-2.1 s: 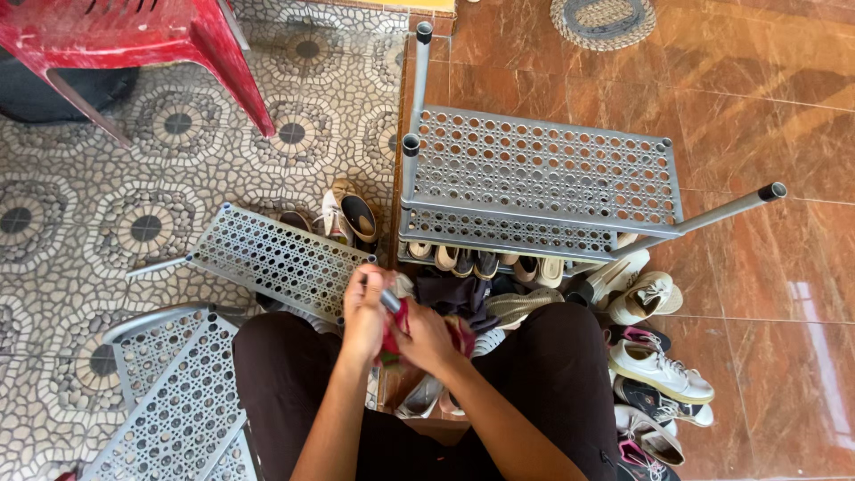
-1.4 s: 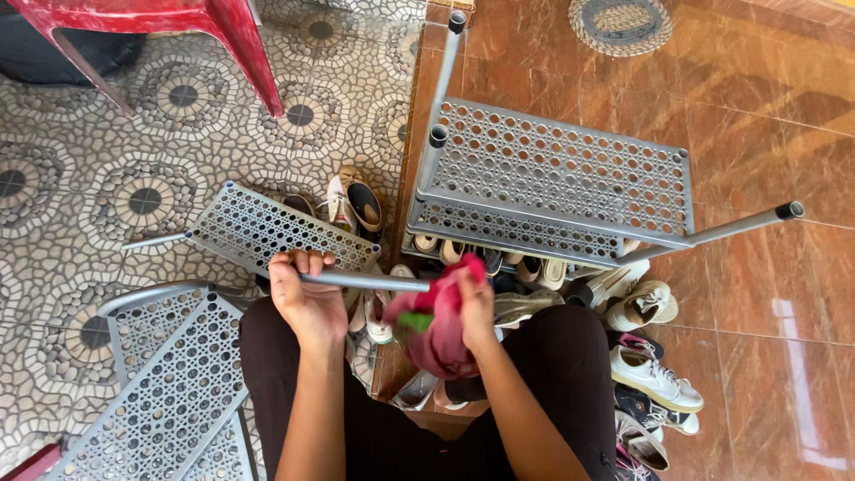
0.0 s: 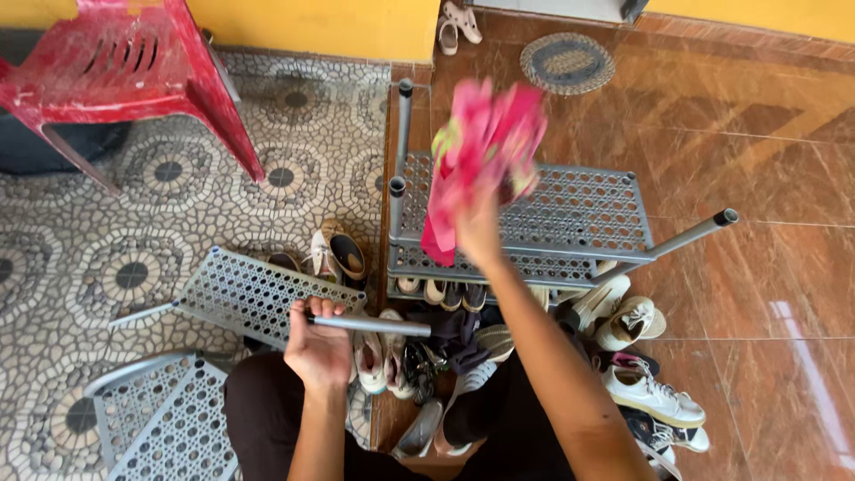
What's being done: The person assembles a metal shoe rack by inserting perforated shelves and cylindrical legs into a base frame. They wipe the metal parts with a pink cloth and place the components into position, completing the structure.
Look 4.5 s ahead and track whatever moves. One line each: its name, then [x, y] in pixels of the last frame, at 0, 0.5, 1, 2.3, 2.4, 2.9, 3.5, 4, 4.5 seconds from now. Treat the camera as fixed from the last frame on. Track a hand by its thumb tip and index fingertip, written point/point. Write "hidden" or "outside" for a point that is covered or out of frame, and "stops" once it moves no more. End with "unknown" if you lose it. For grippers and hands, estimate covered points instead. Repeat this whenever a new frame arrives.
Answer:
pink patterned cloth: [481, 160] [469, 199] stops
gray cylindrical rack leg: [367, 325] [452, 293] [687, 154] [671, 158] [670, 161] stops
left hand: [292, 311]/[301, 310] [468, 286]/[452, 262] [512, 305]/[505, 242] [517, 309]/[508, 245] [515, 310]/[507, 246] [516, 307]/[511, 243] [525, 299]/[515, 240] stops
right hand: [456, 195]/[463, 186] [471, 317]/[468, 292] [687, 153]/[768, 110] [672, 150]/[718, 120] [670, 153]/[715, 126] [705, 59]/[739, 44] [692, 77]/[728, 61] [701, 81]/[715, 82] [554, 165]/[558, 159]

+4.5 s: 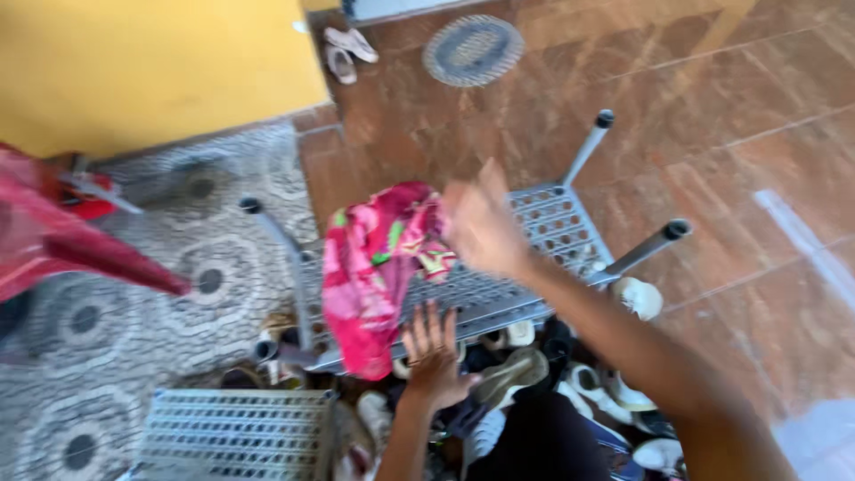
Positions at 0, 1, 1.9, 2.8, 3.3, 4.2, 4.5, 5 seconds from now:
light gray perforated shelf: [236, 434] [236, 434] [236, 434] [210, 404] [228, 367] [446, 285] [456, 280] [453, 220]
left hand: [479, 376]/[446, 306] [377, 476]/[365, 468] [355, 458]/[350, 441] [159, 474]/[154, 469] outside [393, 411]/[389, 433] [453, 400]/[410, 356] [356, 425]/[356, 373]
right hand: [449, 228]/[451, 219] [340, 467]/[343, 464] [303, 461]/[309, 454] [257, 465]/[249, 440] [410, 414]/[397, 369] [635, 418]/[607, 344] [611, 390]/[584, 330] [595, 285]/[568, 247]

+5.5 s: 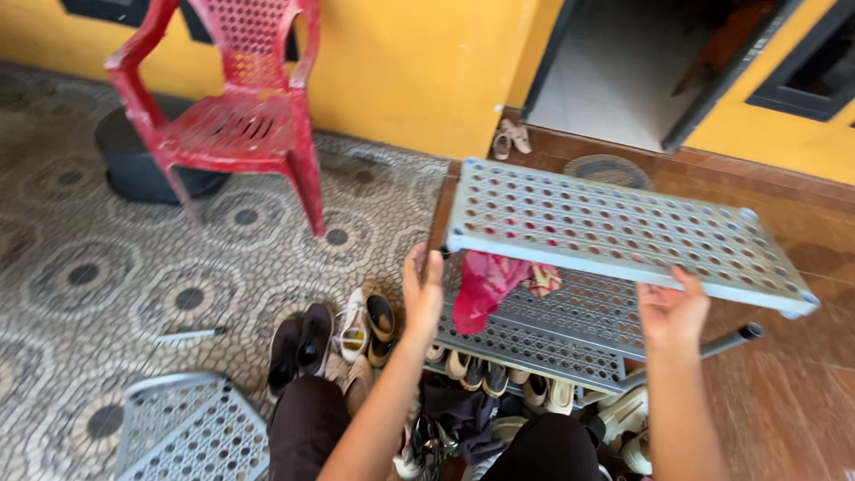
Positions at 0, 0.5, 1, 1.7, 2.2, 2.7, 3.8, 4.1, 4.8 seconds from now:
light gray perforated shelf: [621, 232] [614, 234] [615, 236] [613, 243] [575, 250] [567, 251] [559, 257] stops
left hand: [434, 256]/[426, 245] [431, 242]/[441, 237] [428, 246]/[451, 242] [448, 238]/[447, 237] [436, 246]/[428, 243] [434, 247]/[428, 242] [430, 246]/[424, 240] [435, 245]/[429, 234] [436, 254]/[426, 247]
right hand: [678, 272]/[681, 252] [669, 274]/[671, 258] [667, 278]/[667, 270] [661, 288]/[660, 277] [655, 298]/[657, 290] [650, 301]/[649, 296] [737, 274]/[737, 246] [733, 271]/[735, 245] [728, 270]/[728, 253]

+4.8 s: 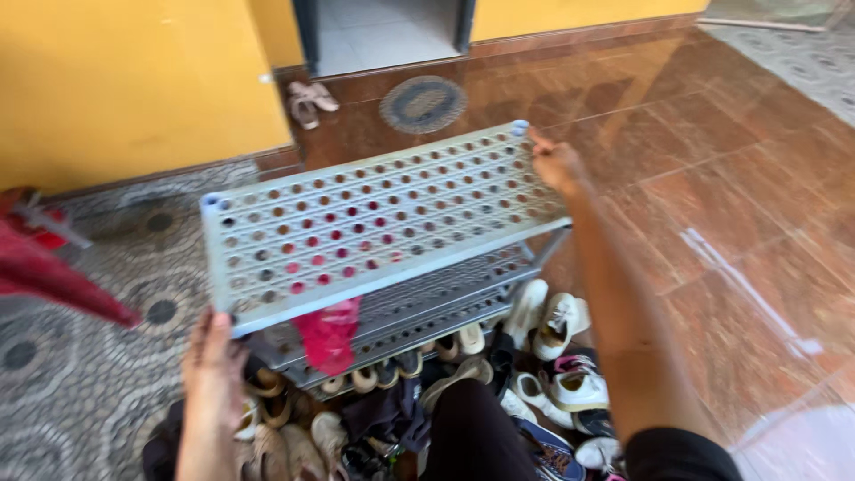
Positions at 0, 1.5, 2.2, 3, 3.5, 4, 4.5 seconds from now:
light gray perforated shelf: [385, 224] [386, 253] [376, 252] [376, 248] [385, 262] [384, 255] [385, 247]
left hand: [221, 319]/[217, 306] [213, 203]/[190, 204] [191, 203]/[161, 205] [193, 206]/[173, 208] [199, 212]/[186, 213] [192, 207]/[182, 211] [210, 204]/[189, 197]
right hand: [540, 162]/[534, 145] [535, 134]/[542, 129] [523, 127]/[530, 131] [519, 125]/[522, 129] [532, 48]/[552, 30] [531, 122]/[542, 107] [545, 173]/[564, 163]

